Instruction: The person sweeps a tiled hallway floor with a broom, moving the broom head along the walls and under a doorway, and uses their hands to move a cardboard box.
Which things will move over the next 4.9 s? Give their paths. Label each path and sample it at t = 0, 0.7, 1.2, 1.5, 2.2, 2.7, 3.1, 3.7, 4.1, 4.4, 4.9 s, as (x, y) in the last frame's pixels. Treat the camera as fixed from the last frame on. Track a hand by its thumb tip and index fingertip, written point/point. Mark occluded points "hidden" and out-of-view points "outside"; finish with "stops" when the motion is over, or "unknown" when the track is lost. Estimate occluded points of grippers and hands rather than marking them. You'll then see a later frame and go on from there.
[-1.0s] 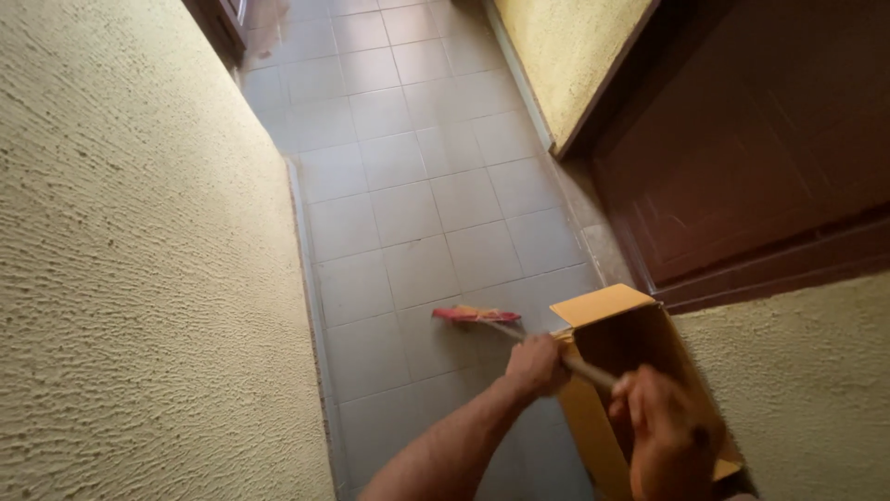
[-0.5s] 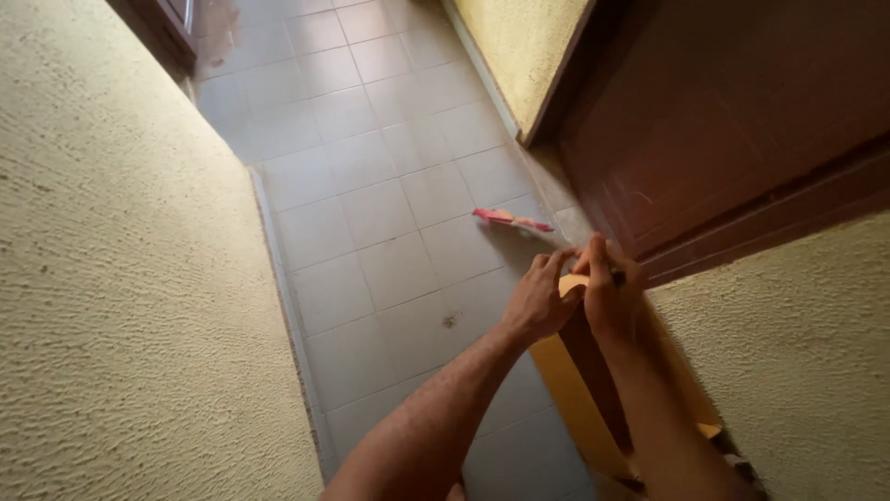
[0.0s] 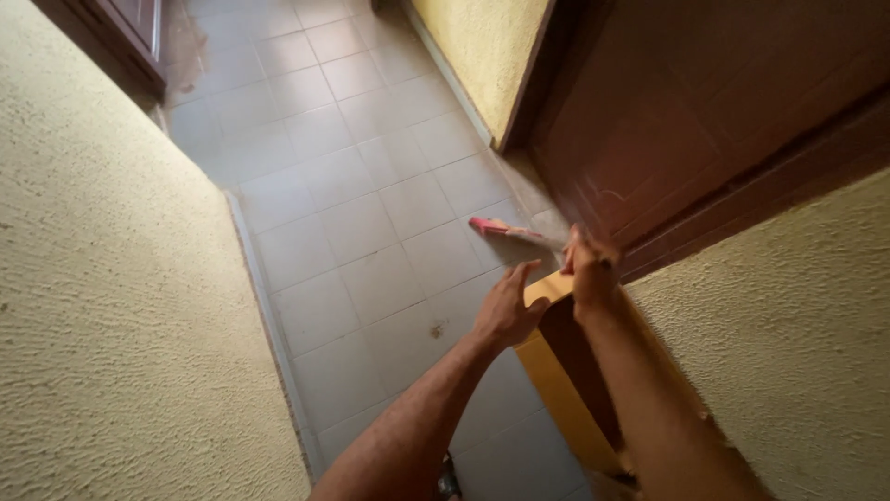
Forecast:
broom with red head and wooden handle: (535, 239) (497, 351) (478, 338) (461, 298) (461, 419) (428, 407) (450, 346) (441, 382) (410, 445) (381, 458) (331, 387)
left hand: (546, 303)/(534, 261) (545, 394)/(541, 385) (541, 347)/(538, 345) (513, 327)/(506, 307) (522, 435)/(515, 434) (492, 404)/(485, 387) (503, 382)/(489, 354) (508, 458)/(502, 428) (472, 500)/(473, 478) (452, 477)/(454, 463) (395, 408)/(394, 386)
right hand: (580, 229)/(576, 260) (557, 398)/(549, 415) (569, 329)/(571, 376) (517, 314)/(509, 331) (549, 475)/outside (502, 431)/(498, 462) (498, 368)/(491, 386) (522, 456)/(516, 485) outside outside (365, 448)/(369, 474)

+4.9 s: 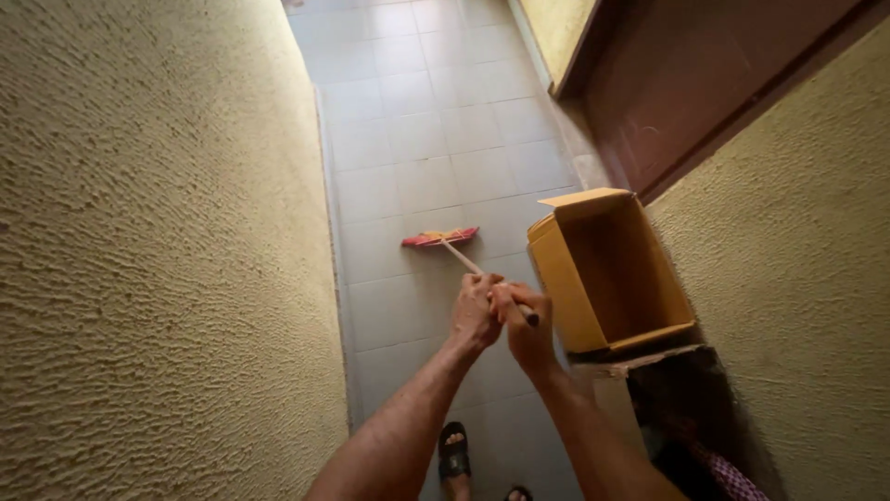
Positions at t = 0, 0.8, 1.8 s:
broom with red head and wooden handle: (463, 259) (410, 284) (406, 236)
left hand: (503, 293)/(501, 279) (478, 277)/(471, 275) (462, 240)/(458, 242)
right hand: (502, 288)/(500, 313) (479, 226)/(483, 265) (457, 212)/(465, 236)

